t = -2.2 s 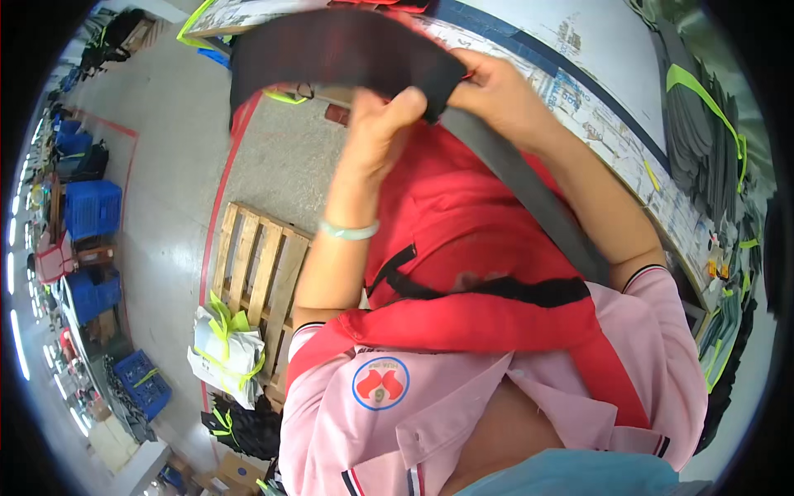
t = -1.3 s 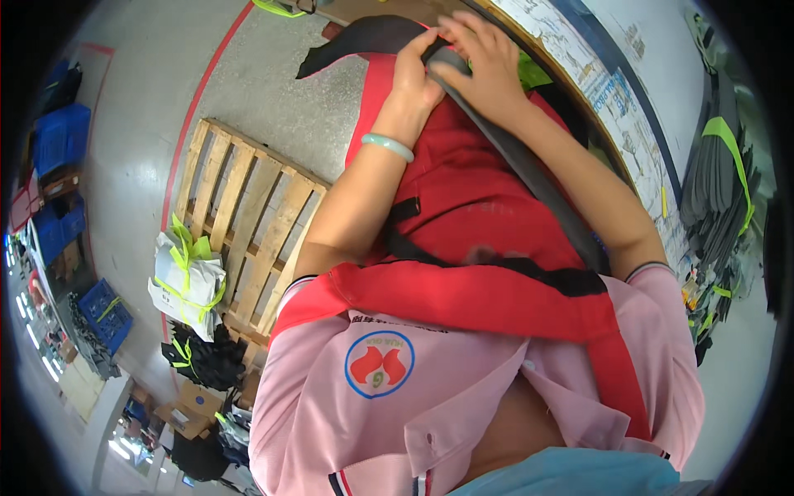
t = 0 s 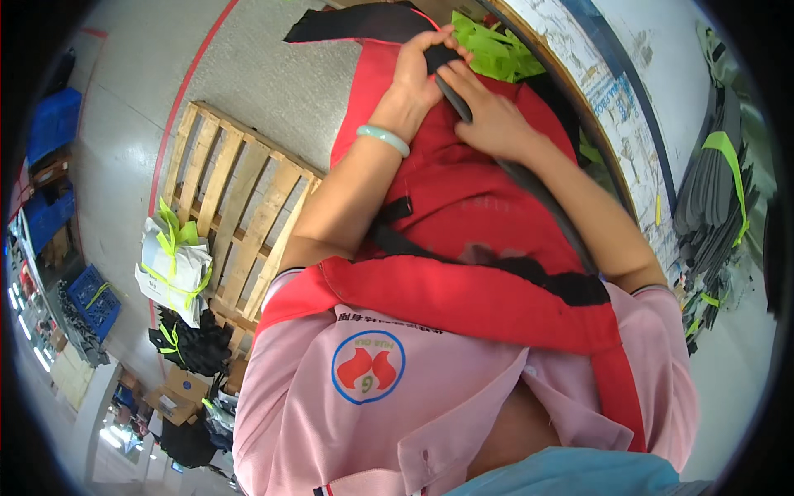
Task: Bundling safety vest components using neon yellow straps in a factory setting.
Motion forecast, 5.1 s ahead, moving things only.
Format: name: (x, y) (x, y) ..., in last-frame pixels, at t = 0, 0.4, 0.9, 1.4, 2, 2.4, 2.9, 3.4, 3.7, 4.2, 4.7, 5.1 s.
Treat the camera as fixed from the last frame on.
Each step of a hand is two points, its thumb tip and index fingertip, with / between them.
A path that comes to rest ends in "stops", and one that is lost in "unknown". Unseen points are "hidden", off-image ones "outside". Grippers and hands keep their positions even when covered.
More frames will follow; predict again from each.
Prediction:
black fabric strap sleeve with red backing: (378, 22) (377, 20) (373, 17) (382, 21) (391, 21) (394, 20) (390, 22) (399, 25) (393, 27) stops
gray foam padding strip: (521, 177) (507, 154) (491, 140) (454, 104) (488, 129) (487, 127) (451, 102) (450, 86) (451, 101) (449, 96) (436, 79) (436, 77)
right hand: (464, 120)/(447, 80) (458, 106)/(450, 85) (451, 90)/(431, 54) (453, 116)/(443, 85) (448, 89)/(444, 74) (446, 90)/(435, 63) (454, 117)/(443, 80) (454, 98)/(440, 67) (455, 121)/(447, 85) (452, 114)/(443, 81) (443, 100)/(427, 59) (444, 94)/(434, 66)

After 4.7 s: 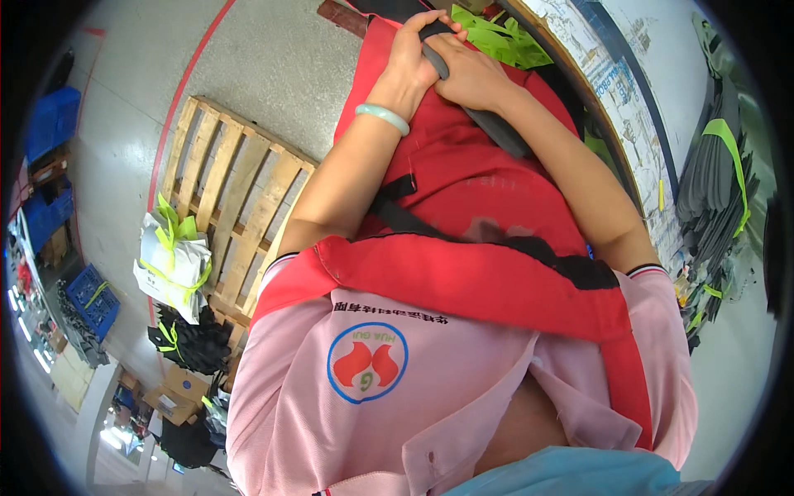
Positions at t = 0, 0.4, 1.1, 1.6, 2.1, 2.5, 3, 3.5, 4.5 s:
gray foam padding strip: (437, 62) (436, 60) (448, 73) (435, 59) (443, 64) (446, 64) (456, 87) (460, 83) (437, 75)
left hand: (435, 11)/(444, 14) (439, 5)/(443, 13) (429, 5)/(440, 13) (436, 10)/(451, 19) (432, 5)/(441, 11) (445, 11)/(460, 19) (430, 9)/(438, 15) (432, 6)/(449, 12) (416, 18)/(436, 18)
right hand: (444, 82)/(427, 43) (445, 76)/(434, 49) (456, 89)/(440, 54) (446, 77)/(430, 40) (454, 88)/(434, 55) (456, 82)/(436, 48) (467, 109)/(443, 61) (483, 84)/(449, 60) (458, 77)/(437, 65)

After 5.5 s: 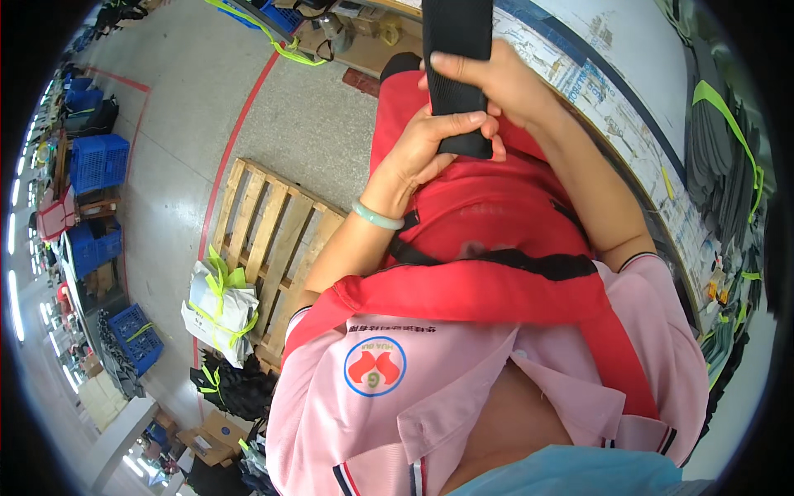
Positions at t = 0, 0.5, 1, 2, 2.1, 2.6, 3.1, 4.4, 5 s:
black fabric strap sleeve with red backing: (457, 31) (507, 41) (326, 51) (329, 59) (332, 55) (319, 72) (336, 76) (349, 87) (306, 97)
left hand: (481, 113)/(494, 116) (437, 104)/(459, 120) (401, 67)/(413, 72) (401, 78)/(409, 77) (407, 78)/(412, 76) (391, 92)/(395, 89) (425, 111)/(430, 109) (366, 83)/(378, 81) (269, 22)/(278, 28)
right hand: (439, 65)/(434, 67) outside (448, 99)/(436, 64) (428, 109)/(428, 113) (436, 119)/(434, 116) (458, 86)/(458, 101) (446, 111)/(437, 96) (442, 132)/(448, 138) (424, 172)/(429, 173)

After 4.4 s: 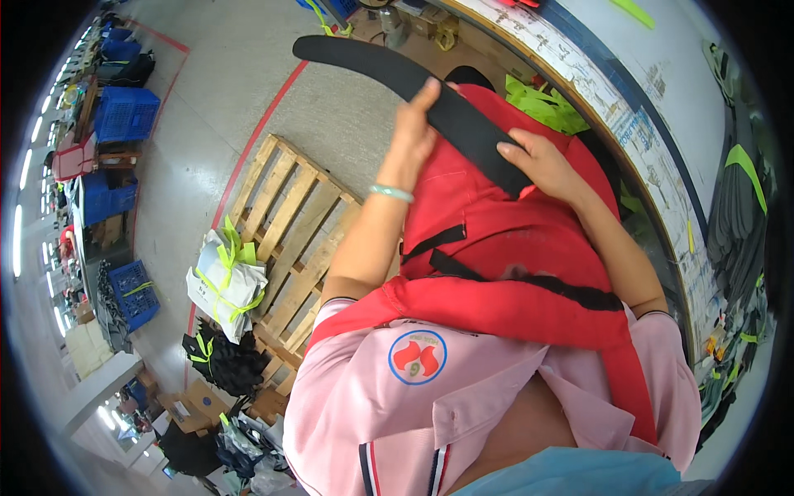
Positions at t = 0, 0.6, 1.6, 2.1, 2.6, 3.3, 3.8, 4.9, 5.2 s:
black fabric strap sleeve with red backing: (416, 84) (371, 85) (454, 202) (457, 202) (466, 198) (504, 177) (526, 169) (489, 174) (501, 187)
yellow-handled awl: (690, 236) (690, 236) (690, 236) (690, 236) (690, 236) (690, 236) hidden (580, 156) (599, 180)
left hand: (433, 83)/(443, 84) outside/(355, 8) (521, 144)/(519, 146) (523, 149)/(518, 150) (536, 148)/(533, 144) (565, 137)/(570, 134) (576, 140)/(580, 136) (551, 154)/(557, 145) (563, 145)/(568, 138)
right hand: (501, 149)/(504, 155) (478, 185)/(480, 186) (543, 99)/(531, 114) (541, 107)/(534, 116) (572, 114)/(549, 127) (673, 172)/(673, 165) (682, 224)/(683, 219) (577, 163)/(569, 162) (584, 155)/(570, 158)

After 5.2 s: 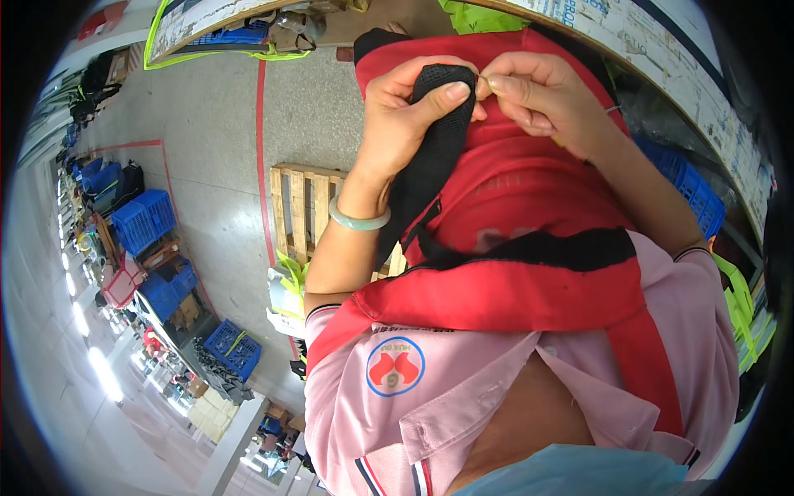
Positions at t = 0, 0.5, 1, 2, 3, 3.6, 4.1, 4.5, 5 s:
black fabric strap sleeve with red backing: (416, 184) (399, 187) (409, 198) (348, 210) (349, 219) (408, 198) (424, 175) (456, 73) (304, 93)
yellow-handled awl: (527, 114) (485, 101) (526, 140) (500, 143) (507, 135) (531, 104) (688, 60) stops
left hand: (466, 90)/(472, 73) (463, 112)/(468, 99) (475, 108)/(481, 99) (495, 158)/(495, 143) (488, 153)/(493, 140) (484, 138)/(491, 132) (487, 84)/(471, 39) (420, 151)/(422, 139) (394, 120)/(386, 110)
right hand: (501, 84)/(486, 97) (497, 106)/(495, 106) (500, 92)/(496, 110) (512, 137)/(519, 135) (508, 134)/(520, 143) (517, 98)/(522, 105) (495, 84)/(487, 83) unknown

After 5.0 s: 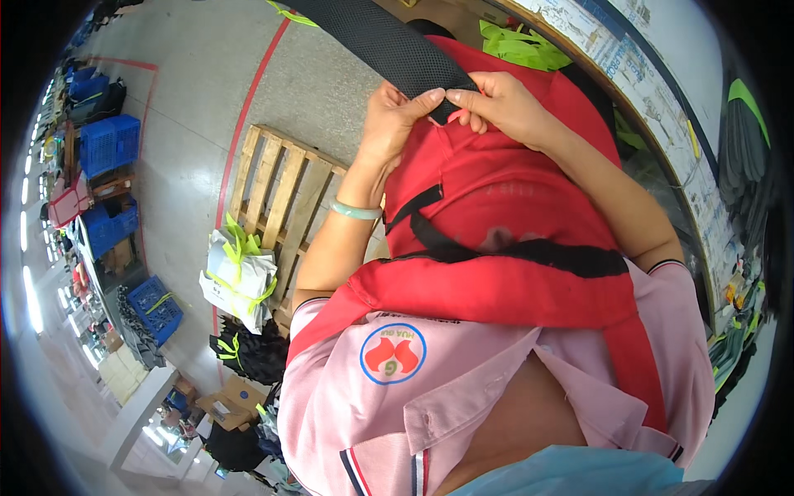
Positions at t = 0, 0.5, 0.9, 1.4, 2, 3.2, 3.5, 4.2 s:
black fabric strap sleeve with red backing: (366, 31) (325, 49) (330, 49) (380, 78) (389, 90) (336, 29) hidden hidden
left hand: (440, 90)/(433, 79) (378, 40)/(396, 34) (422, 44)/(440, 39) (272, 89)/(285, 84) (276, 92)/(287, 86) (483, 119)/(482, 102) (479, 111)/(485, 99) (462, 96)/(473, 89)
right hand: (452, 95)/(456, 108) (485, 55)/(488, 59) (481, 68)/(470, 63) (516, 89)/(505, 78) (513, 97)/(503, 95) (471, 93)/(473, 84) outside unknown

